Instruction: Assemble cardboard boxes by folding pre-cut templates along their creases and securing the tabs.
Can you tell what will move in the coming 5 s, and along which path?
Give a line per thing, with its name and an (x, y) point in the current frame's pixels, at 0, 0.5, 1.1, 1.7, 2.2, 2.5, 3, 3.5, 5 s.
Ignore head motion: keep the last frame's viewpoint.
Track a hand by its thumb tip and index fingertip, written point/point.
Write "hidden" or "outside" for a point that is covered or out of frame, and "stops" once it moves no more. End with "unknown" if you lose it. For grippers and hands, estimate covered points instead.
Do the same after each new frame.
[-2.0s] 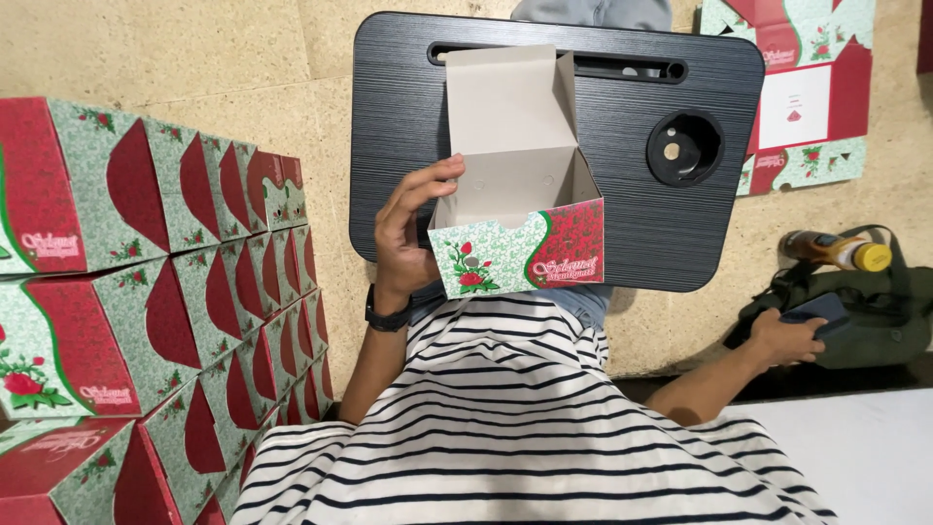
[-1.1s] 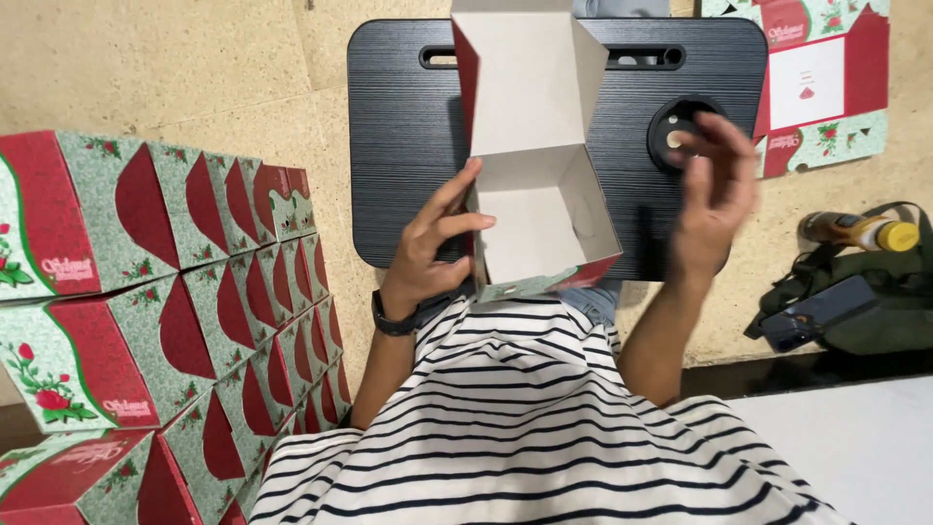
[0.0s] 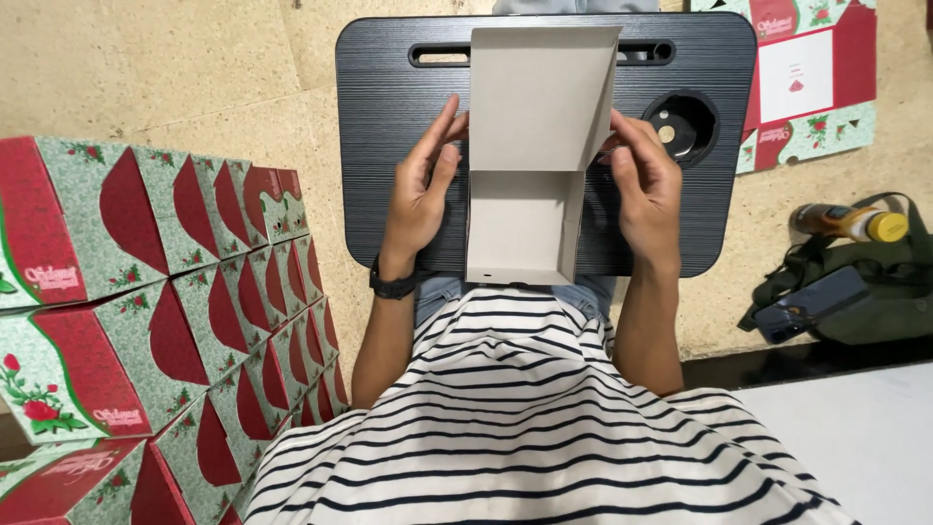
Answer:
red and green floral cardboard box: (528, 201) (538, 220) (532, 226) (525, 215) (525, 198) (525, 195) (523, 191) (522, 187) (518, 200)
left hand: (454, 152)/(454, 102) (476, 210)/(473, 180) (469, 279)/(489, 228) (481, 277)/(483, 242) (473, 254)/(474, 252) (473, 248)/(473, 253) (471, 245)/(470, 253) (477, 242)/(477, 248) (472, 216)/(452, 146)
right hand: (618, 147)/(611, 110) (583, 203)/(595, 166) (603, 241)/(590, 196) (574, 279)/(576, 210) (570, 257)/(574, 209) (567, 254)/(573, 211) (562, 248)/(569, 210) (561, 243)/(570, 218) (557, 219)/(581, 168)

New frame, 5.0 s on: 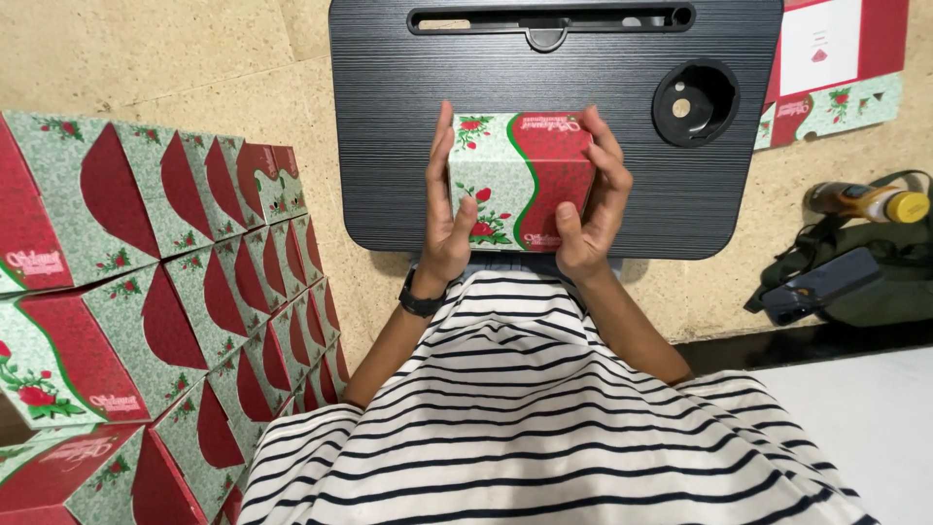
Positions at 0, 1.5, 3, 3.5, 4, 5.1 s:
red and green floral cardboard box: (520, 181) (539, 193) (327, 103) outside outside (71, 420)
left hand: (472, 198)/(450, 123) (488, 222)/(486, 173) (361, 178)/(350, 147) (443, 176)/(440, 150) (446, 182)/(442, 153) (466, 185)/(460, 153)
right hand: (563, 202)/(589, 147) (549, 210)/(553, 188) (397, 184)/(406, 88) outside outside outside

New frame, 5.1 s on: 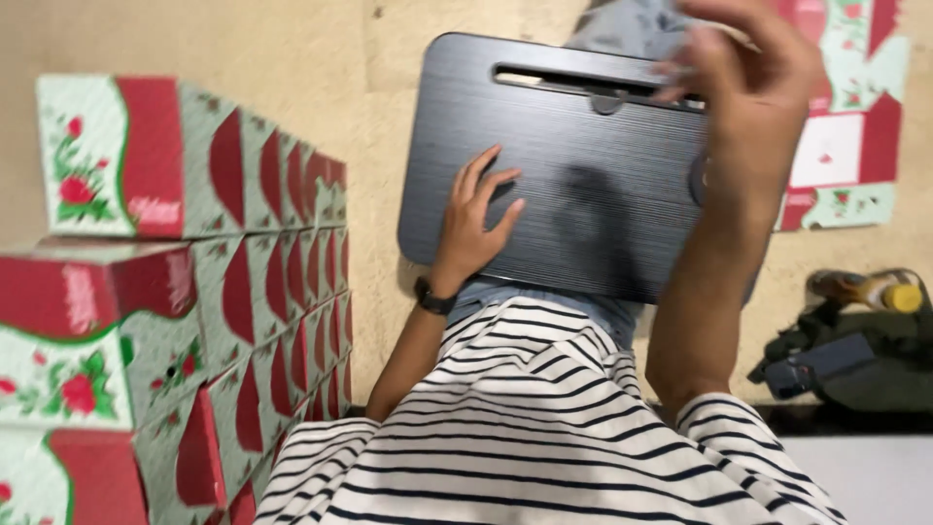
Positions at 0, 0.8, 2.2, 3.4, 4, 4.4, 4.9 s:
flat die-cut cardboard box template: (827, 150) (827, 150) outside (583, 204) (543, 190) (532, 187) (494, 162)
left hand: (521, 201)/(521, 174) (535, 142)/(518, 91) (553, 210)/(553, 163) (451, 186)/(451, 173) (446, 179)/(430, 141) (573, 263)/(587, 212) (574, 232)/(572, 174)
right hand: (685, 36)/(685, 20) (784, 228)/(784, 248) outside (514, 304)/(502, 270) (635, 240)/(640, 207) (618, 232)/(661, 182) (603, 208)/(636, 163)

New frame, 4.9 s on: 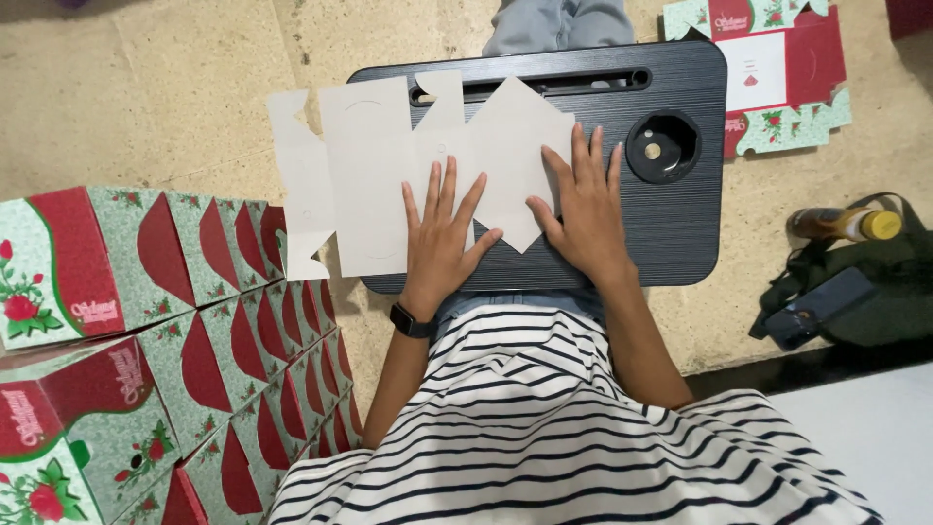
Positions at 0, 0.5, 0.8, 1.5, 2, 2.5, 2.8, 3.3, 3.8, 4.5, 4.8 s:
flat die-cut cardboard box template: (423, 175) (415, 158) (415, 158) (414, 158) stops
left hand: (505, 229)/(487, 173) (482, 200)/(485, 164) (476, 200)/(487, 167) (476, 201)/(487, 167) (476, 201)/(487, 164) (476, 202)/(487, 165) (475, 201)/(487, 165) (474, 201)/(488, 165) (475, 201)/(488, 165) (490, 217)/(487, 163) (491, 216)/(487, 164)
right hand: (527, 199)/(546, 146) (557, 193)/(535, 175) (557, 203)/(533, 171) (512, 168)/(541, 94) (506, 197)/(548, 129) (513, 255)/(554, 195) (519, 247)/(555, 194) (526, 207)/(553, 155) (525, 169)/(551, 124) (525, 157)/(550, 103) (523, 147)/(549, 100)

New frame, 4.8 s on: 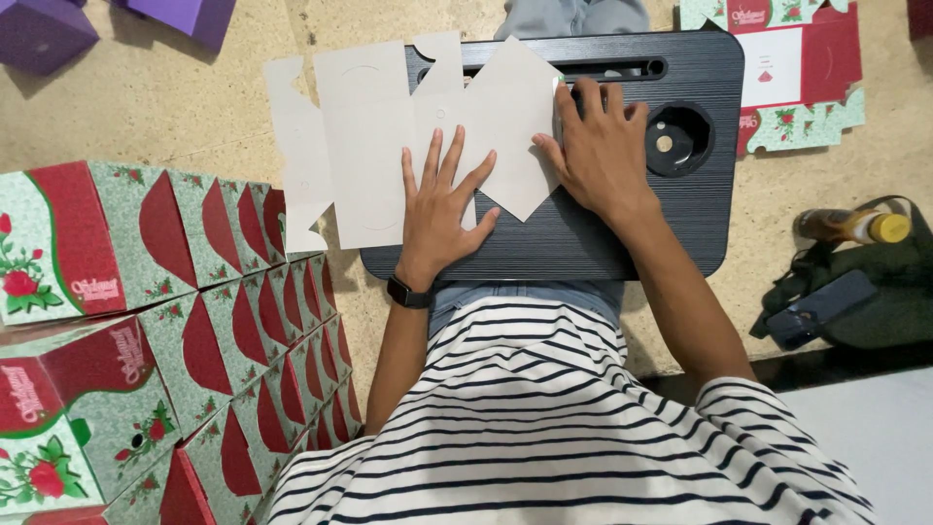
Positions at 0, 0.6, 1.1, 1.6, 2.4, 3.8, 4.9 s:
left hand: (500, 206)/(498, 152) (505, 207)/(497, 155) (506, 197)/(503, 161) (499, 175)/(489, 177) (511, 172)/(485, 174) (493, 168)/(490, 168) (491, 166)/(491, 166)
right hand: (535, 136)/(564, 88) (564, 155)/(557, 111) (577, 186)/(569, 164) (559, 172)/(576, 169) (558, 170)/(578, 168) (542, 155)/(553, 151) (541, 157)/(561, 124)

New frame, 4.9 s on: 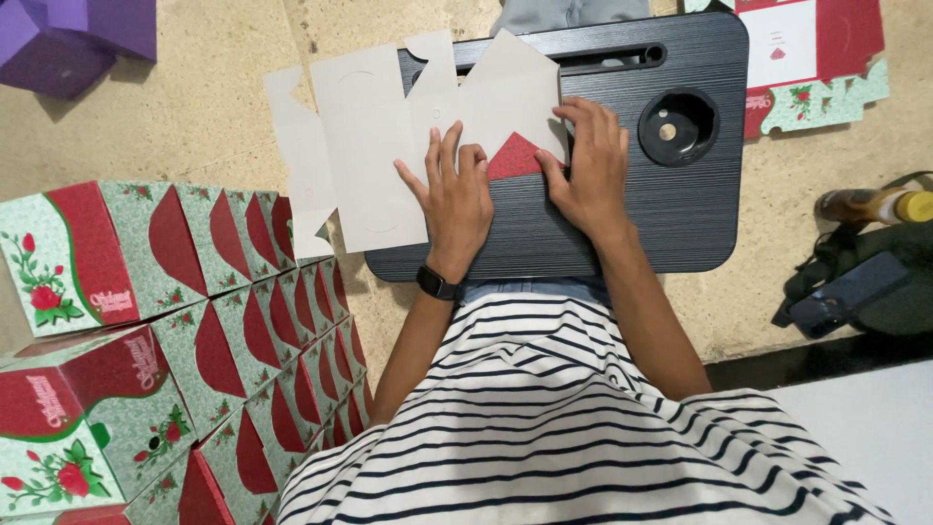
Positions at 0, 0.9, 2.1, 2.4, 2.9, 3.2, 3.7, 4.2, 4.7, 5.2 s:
flat die-cut cardboard box template: (418, 143) (420, 145) (416, 149) (416, 150) (416, 150) (423, 151) (460, 178) (460, 174) (457, 172) (453, 166)
left hand: (486, 163)/(486, 163) (508, 169)/(492, 74) (508, 162)/(502, 104) (500, 163)/(504, 103) (505, 161)/(503, 107) (512, 168)/(510, 112) (557, 223)/(544, 135) (510, 283)/(501, 190) (496, 209)/(482, 174) (484, 185)/(475, 159)
right hand: (536, 151)/(554, 116) (530, 153)/(551, 97) (501, 161)/(538, 87) (473, 149)/(497, 82) (498, 132)/(521, 76) (503, 136)/(539, 78) (553, 151)/(605, 103) (525, 223)/(521, 219) (524, 226)/(530, 208) (488, 238)/(485, 226)

